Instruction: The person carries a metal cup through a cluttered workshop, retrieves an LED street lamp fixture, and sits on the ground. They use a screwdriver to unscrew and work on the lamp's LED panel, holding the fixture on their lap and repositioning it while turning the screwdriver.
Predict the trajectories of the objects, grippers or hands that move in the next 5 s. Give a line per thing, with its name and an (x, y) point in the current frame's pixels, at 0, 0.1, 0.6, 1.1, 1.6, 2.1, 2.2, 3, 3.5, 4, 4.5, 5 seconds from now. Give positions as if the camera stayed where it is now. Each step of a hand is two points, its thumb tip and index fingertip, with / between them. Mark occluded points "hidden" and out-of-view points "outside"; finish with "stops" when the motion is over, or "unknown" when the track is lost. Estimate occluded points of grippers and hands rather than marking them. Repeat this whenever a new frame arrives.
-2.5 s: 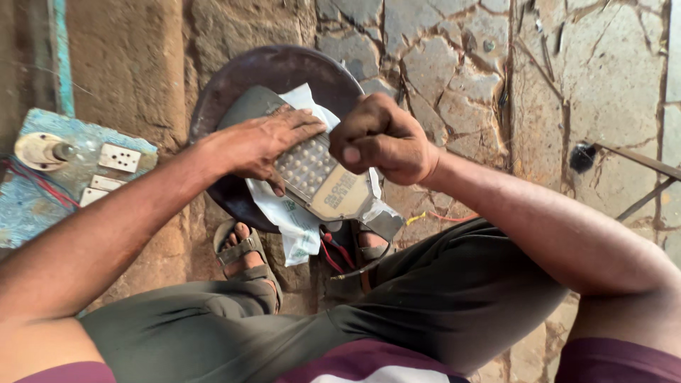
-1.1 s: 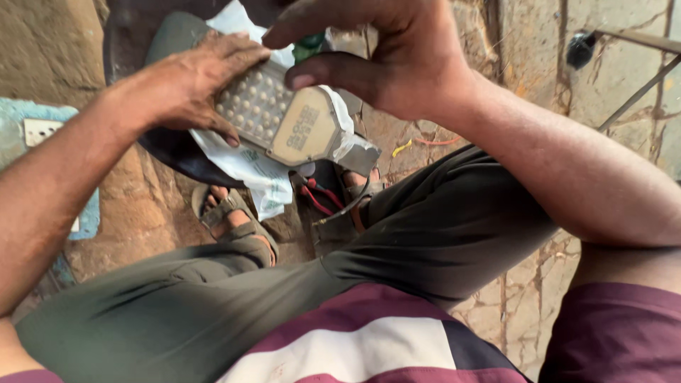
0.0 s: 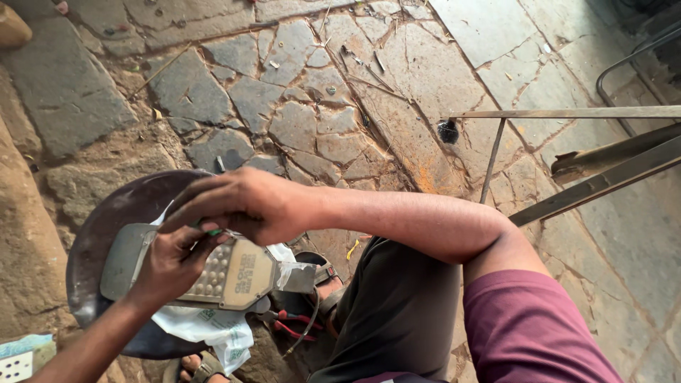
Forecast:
green-handled screwdriver: (210, 230) (198, 230) (197, 239) (195, 247) (202, 243) (209, 239) (213, 233) (226, 232) (221, 228) (247, 214) (238, 206) (252, 226)
left hand: (221, 237)/(228, 230) (219, 239)/(226, 230) (218, 241)/(218, 233) (217, 249)/(206, 244) (210, 240)/(205, 241) (225, 237)/(218, 226) (226, 236)/(222, 228) (246, 237)/(238, 226) (245, 237)/(234, 222) (246, 246)/(244, 231) (217, 233)/(215, 232) (223, 226)/(223, 222)
right hand: (209, 236)/(171, 226) (209, 246)/(169, 220) (226, 256)/(164, 221) (215, 267)/(166, 228) (218, 251)/(178, 218) (241, 240)/(176, 210) (246, 239)/(177, 211) (221, 253)/(179, 217) (220, 241)/(185, 214) (236, 224)/(215, 205) (247, 189)/(236, 175) (256, 216)/(238, 198)

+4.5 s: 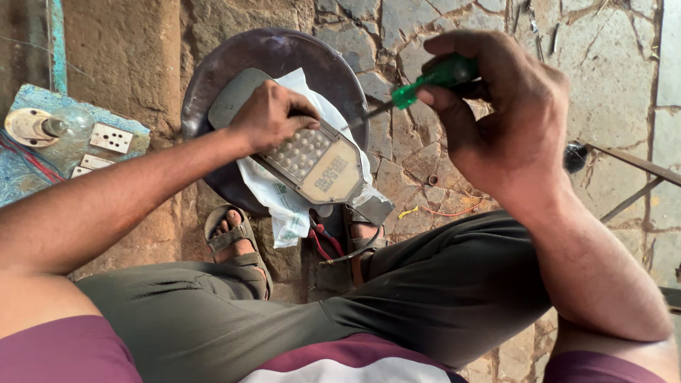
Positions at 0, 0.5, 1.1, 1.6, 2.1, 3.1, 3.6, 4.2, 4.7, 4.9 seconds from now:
green-handled screwdriver: (405, 97) (393, 129) (394, 136) (392, 149) (395, 152) (384, 147) (383, 163) (375, 162) (380, 160) (379, 148)
left hand: (318, 123)/(315, 121) (327, 119)/(328, 115) (308, 89)/(309, 85) (271, 59)/(273, 54) (278, 67)/(277, 60) (304, 82)/(303, 74) (328, 95)/(329, 83) (298, 206)/(353, 135) (296, 201)/(347, 133) (295, 200)/(346, 128)
right hand: (426, 83)/(434, 58) (401, 121)/(402, 90) (404, 130)/(403, 96) (407, 150)/(387, 123) (397, 143)/(409, 130) (385, 156)/(382, 132) (404, 176)/(373, 153) (401, 154)/(402, 149) (411, 130)/(403, 152) (387, 134)/(399, 141)

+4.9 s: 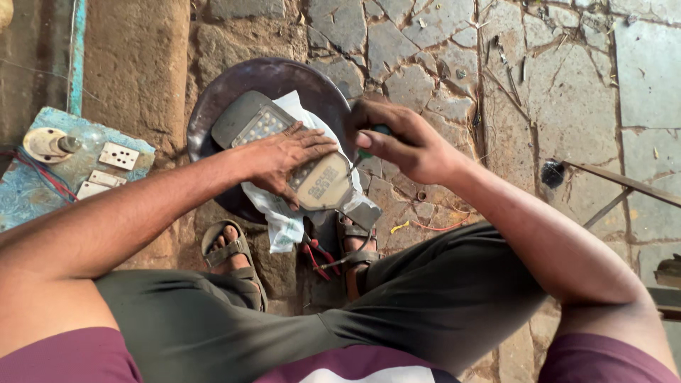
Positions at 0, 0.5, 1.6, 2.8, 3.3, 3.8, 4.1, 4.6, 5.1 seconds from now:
left hand: (289, 213)/(336, 146) (345, 156)/(356, 111) (367, 166)/(362, 155) (370, 168)/(371, 158) (368, 168)/(361, 157) (371, 173)/(363, 158) (364, 163)/(366, 152) (364, 169)/(369, 160) (358, 165)/(368, 159)
right hand: (369, 139)/(380, 148) (374, 151)/(360, 131) (378, 150)/(358, 131) (389, 165)/(373, 139) (383, 165)/(380, 134) (370, 159)/(376, 136) (375, 158)/(368, 133) (371, 163)/(369, 138) (371, 163)/(380, 134)

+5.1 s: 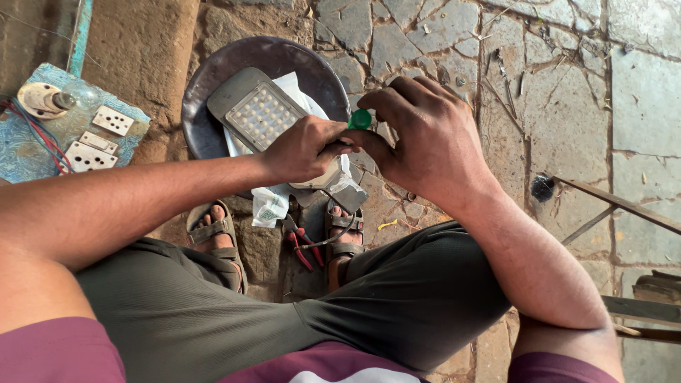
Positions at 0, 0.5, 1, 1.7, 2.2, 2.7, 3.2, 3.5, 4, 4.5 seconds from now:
green-handled screwdriver: (358, 123) (341, 126) (340, 127) (333, 131) (327, 125) (357, 122) (367, 129) (365, 121) (359, 125) (346, 115)
left hand: (348, 148)/(358, 142) (338, 149)/(353, 146) (335, 149)/(349, 147) (329, 148)/(351, 151) (328, 143)/(343, 141) (348, 148)/(358, 140) (365, 147)/(366, 135) (363, 146)/(365, 133) (355, 147)/(354, 138) (347, 135)/(350, 128)
right hand: (356, 136)/(366, 106) (348, 139)/(364, 116) (349, 138)/(364, 115) (345, 139)/(365, 115) (342, 138)/(363, 112) (347, 131)/(368, 106) (368, 110)/(386, 92) (375, 109)/(380, 91) (377, 119)/(360, 82) (367, 114)/(361, 79)

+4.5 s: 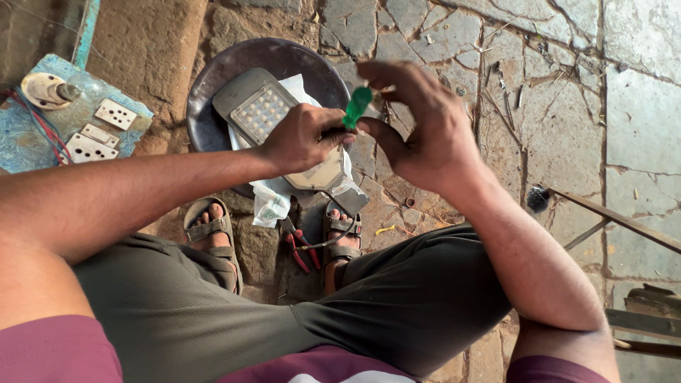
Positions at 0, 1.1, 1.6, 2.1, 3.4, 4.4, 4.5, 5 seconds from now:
green-handled screwdriver: (351, 119) (236, 50) (231, 33) (214, 4) outside outside outside outside
left hand: (351, 139)/(354, 132) (265, 99)/(266, 94) (249, 79)/(249, 76) (238, 54)/(235, 48) (241, 42)/(238, 29) (227, 40)/(221, 27) (227, 40)/(222, 26) (227, 28)/(222, 16)
right hand: (373, 119)/(369, 85) (348, 153)/(355, 154) (327, 109)/(328, 105) (303, 113)/(303, 109) (277, 90)/(275, 83) (323, 104)/(328, 100) (325, 107)/(329, 104) (256, 110)/(257, 102)

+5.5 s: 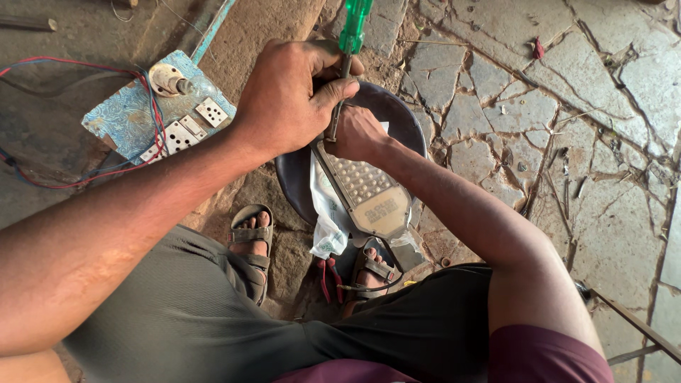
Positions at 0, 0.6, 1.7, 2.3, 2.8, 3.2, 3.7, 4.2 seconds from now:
green-handled screwdriver: (350, 41) (346, 81) (331, 106) (325, 101) (326, 104) (335, 104) (339, 96) (317, 91)
left hand: (358, 87)/(356, 76) (347, 119)/(352, 116) (332, 124)/(338, 122) (322, 124)/(314, 128) (328, 125)/(315, 129) (338, 125)/(334, 114) (341, 124)/(334, 113) (344, 118)/(317, 112)
right hand: (330, 145)/(333, 131) (333, 137)/(338, 119) (324, 101)/(338, 74) (309, 105)/(344, 84) (308, 109)/(339, 83) (331, 100)/(327, 58) (338, 93)/(339, 41) (340, 141)/(341, 131)

